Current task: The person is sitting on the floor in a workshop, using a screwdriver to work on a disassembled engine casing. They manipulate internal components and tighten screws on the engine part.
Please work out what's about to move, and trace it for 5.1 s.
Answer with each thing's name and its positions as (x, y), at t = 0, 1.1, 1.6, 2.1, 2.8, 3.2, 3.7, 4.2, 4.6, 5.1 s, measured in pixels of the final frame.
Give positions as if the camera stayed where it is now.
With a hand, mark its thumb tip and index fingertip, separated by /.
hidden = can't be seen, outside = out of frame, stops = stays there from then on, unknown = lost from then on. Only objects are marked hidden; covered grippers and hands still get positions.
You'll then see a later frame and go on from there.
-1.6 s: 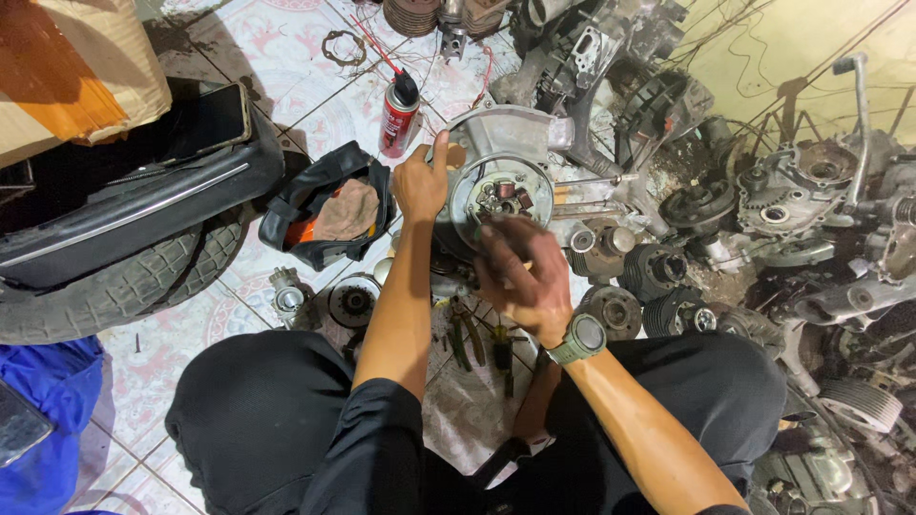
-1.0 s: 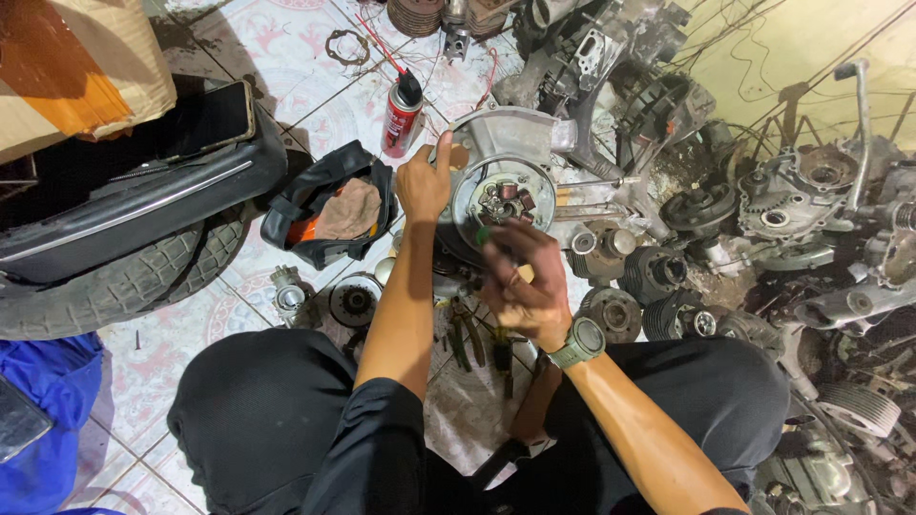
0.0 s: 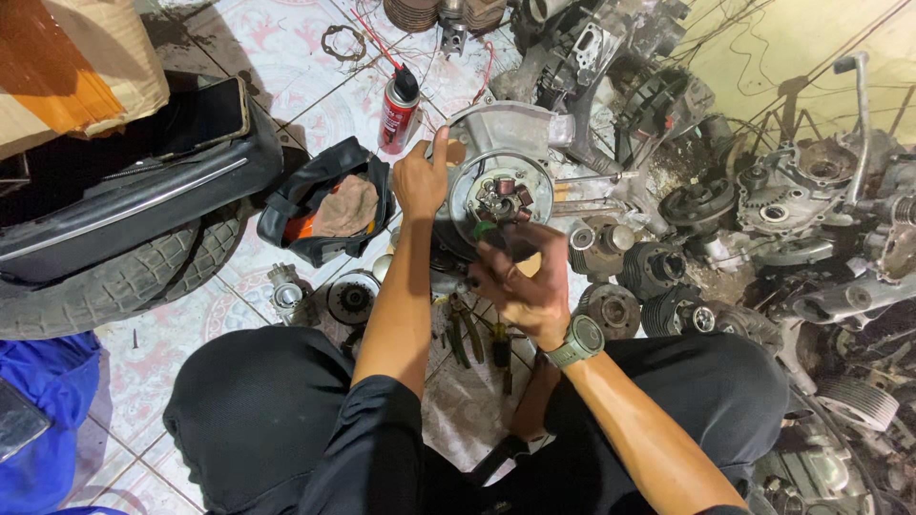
left hand: (444, 131)/(436, 147) (443, 131)/(435, 148) (435, 148)/(437, 136) (440, 150)/(445, 143) (469, 212)/(471, 205) stops
right hand: (488, 260)/(482, 249) (498, 251)/(498, 223) (492, 247)/(484, 229) (497, 252)/(498, 227) (499, 251)/(505, 226) (494, 258)/(489, 237) (504, 251)/(501, 229) (499, 245)/(493, 223) (499, 250)/(497, 214) (501, 247)/(495, 214)

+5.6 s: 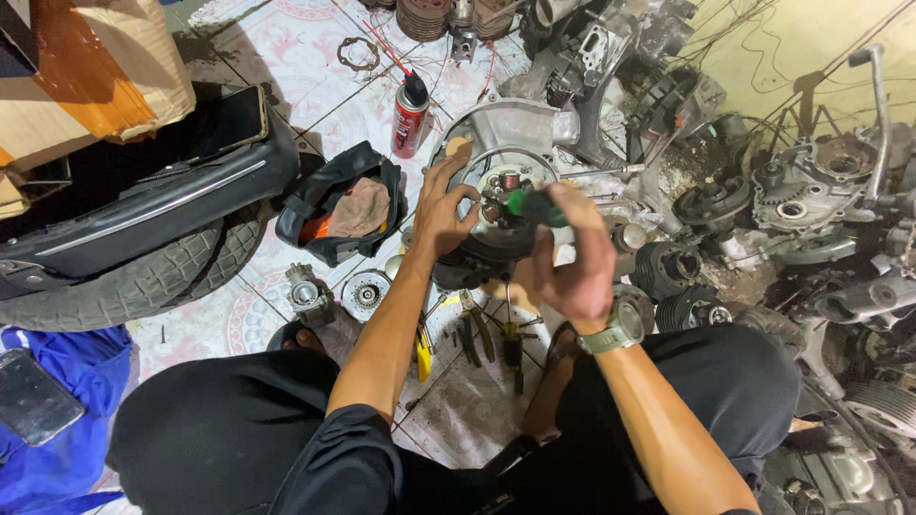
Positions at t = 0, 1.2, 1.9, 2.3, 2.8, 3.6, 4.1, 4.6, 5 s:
green and black screwdriver: (530, 205) (584, 178) (562, 182) (561, 183) (561, 180) (558, 181) (567, 176) (561, 179) (569, 176)
right hand: (549, 225)/(552, 182) (597, 192)/(613, 161) (562, 199)/(578, 158) (557, 196)/(579, 163) (557, 193)/(581, 154) (554, 192)/(572, 157) (569, 192)/(587, 151) (557, 191)/(573, 160) (575, 190)/(595, 153)

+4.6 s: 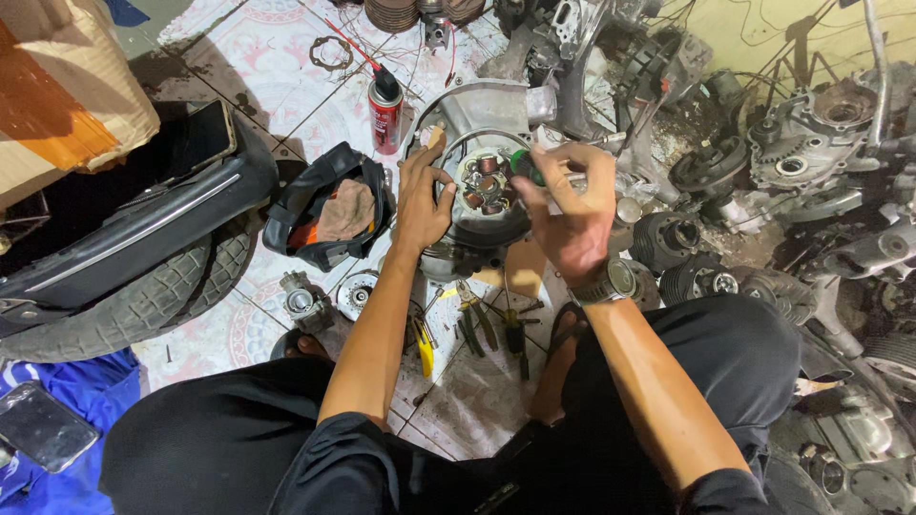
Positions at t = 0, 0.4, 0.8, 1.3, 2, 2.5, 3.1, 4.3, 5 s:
green and black screwdriver: (527, 164) (535, 161) (530, 160) (525, 168) (529, 165) (531, 167) (547, 176) (546, 180) (540, 182)
left hand: (453, 184)/(448, 183) (454, 183)/(448, 183) (455, 184)/(448, 184) (454, 185)/(448, 184) (455, 184)/(448, 184) (450, 171)/(442, 170) (478, 152)/(470, 152) (504, 178)/(498, 156) (516, 176)/(505, 163)
right hand: (525, 178)/(535, 144) (543, 174)/(557, 134) (542, 174)/(545, 136) (519, 186)/(534, 146) (533, 177)/(544, 139) (527, 182)/(533, 149) (546, 192)/(551, 167) (545, 201)/(555, 181) (539, 203)/(556, 168)

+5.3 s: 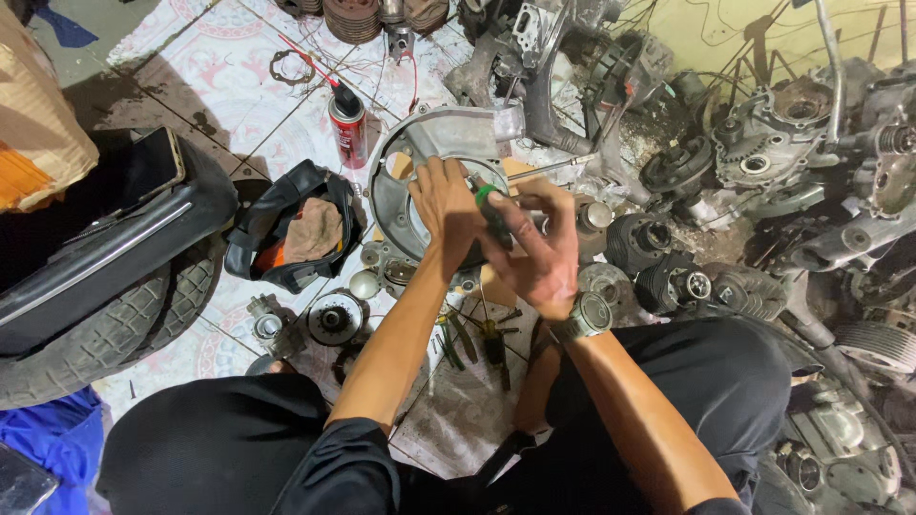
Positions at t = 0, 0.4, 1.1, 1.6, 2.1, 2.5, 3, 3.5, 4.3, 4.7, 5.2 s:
green and black screwdriver: (491, 202) (489, 199) (499, 196) (496, 194) (513, 197) (544, 184) (533, 187) stops
right hand: (483, 226)/(493, 194) (495, 221)/(499, 191) (504, 218)/(510, 181) (502, 214)/(505, 180) (520, 216)/(528, 172) (551, 203)/(571, 162) (540, 201)/(550, 168) (528, 200)/(536, 173) stops

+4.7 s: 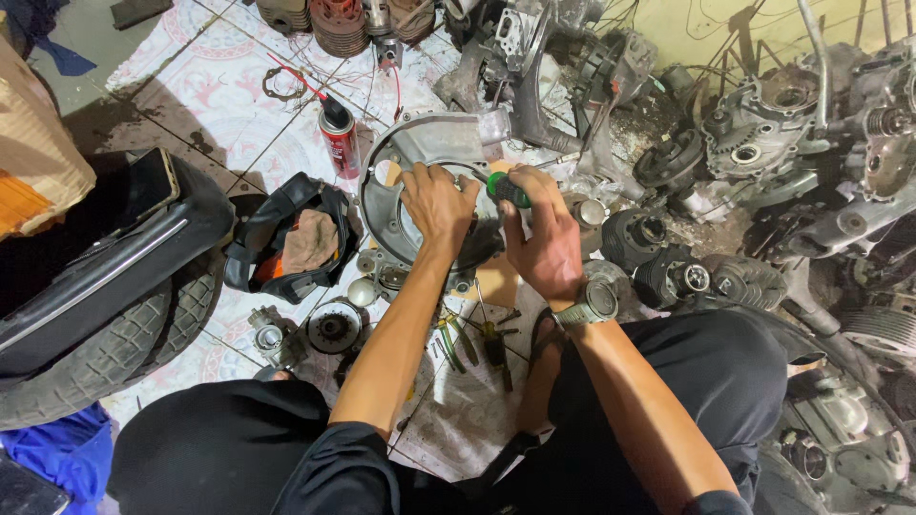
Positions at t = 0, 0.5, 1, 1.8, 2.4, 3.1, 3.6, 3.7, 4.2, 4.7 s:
green and black screwdriver: (505, 187) (506, 189) (500, 194) (503, 194) (506, 194) (511, 193) (517, 195) (522, 201) (527, 210) (530, 213)
grey engine casing with stator coils: (435, 189) (437, 190) (435, 190) (437, 192) (443, 191) (453, 196) (465, 213) stops
left hand: (461, 183)/(446, 184) (461, 184)/(444, 180) (462, 182)/(443, 178) (461, 184)/(446, 178) (458, 180)/(446, 176) (460, 181)/(445, 184) (377, 176)/(379, 186) (365, 173)/(370, 189) (350, 170)/(353, 194) (345, 160)/(364, 176)
right hand: (506, 202)/(510, 174) (508, 204)/(510, 178) (500, 210)/(502, 185) (504, 208)/(505, 182) (504, 209)/(506, 181) (506, 206)/(508, 180) (518, 206)/(520, 181) (523, 212)/(525, 186) (528, 224)/(534, 201) (528, 226)/(536, 205)

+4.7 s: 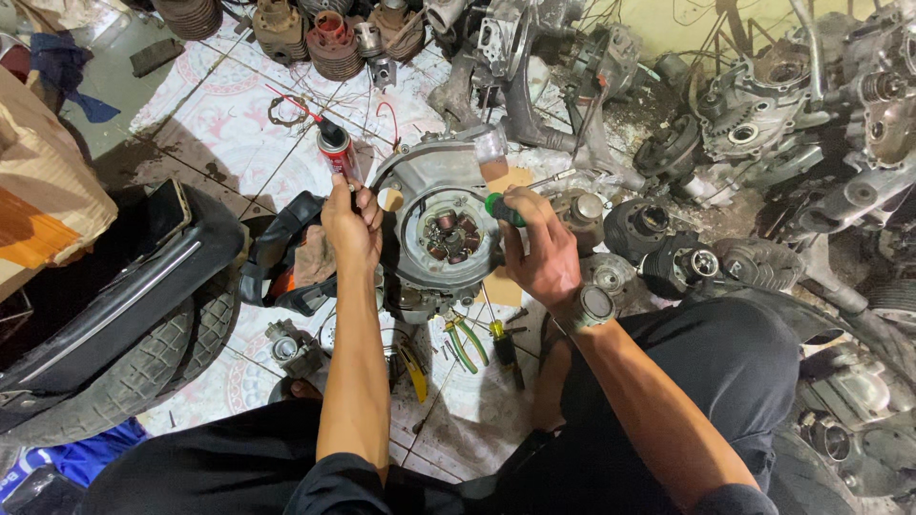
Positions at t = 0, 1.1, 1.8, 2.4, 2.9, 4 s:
green and black screwdriver: (502, 207) (511, 226) (507, 202) (487, 200) (484, 187) (488, 190)
left hand: (337, 175)/(356, 188) (375, 194)/(375, 191) (371, 185)/(368, 183) (347, 238)/(343, 239) (402, 334)/(409, 351) (427, 344)/(445, 363)
right hand: (503, 220)/(507, 200) (510, 240)/(516, 220) (492, 195)/(495, 186) (480, 195)/(485, 170) (480, 191)/(491, 185) (483, 195)/(495, 190)

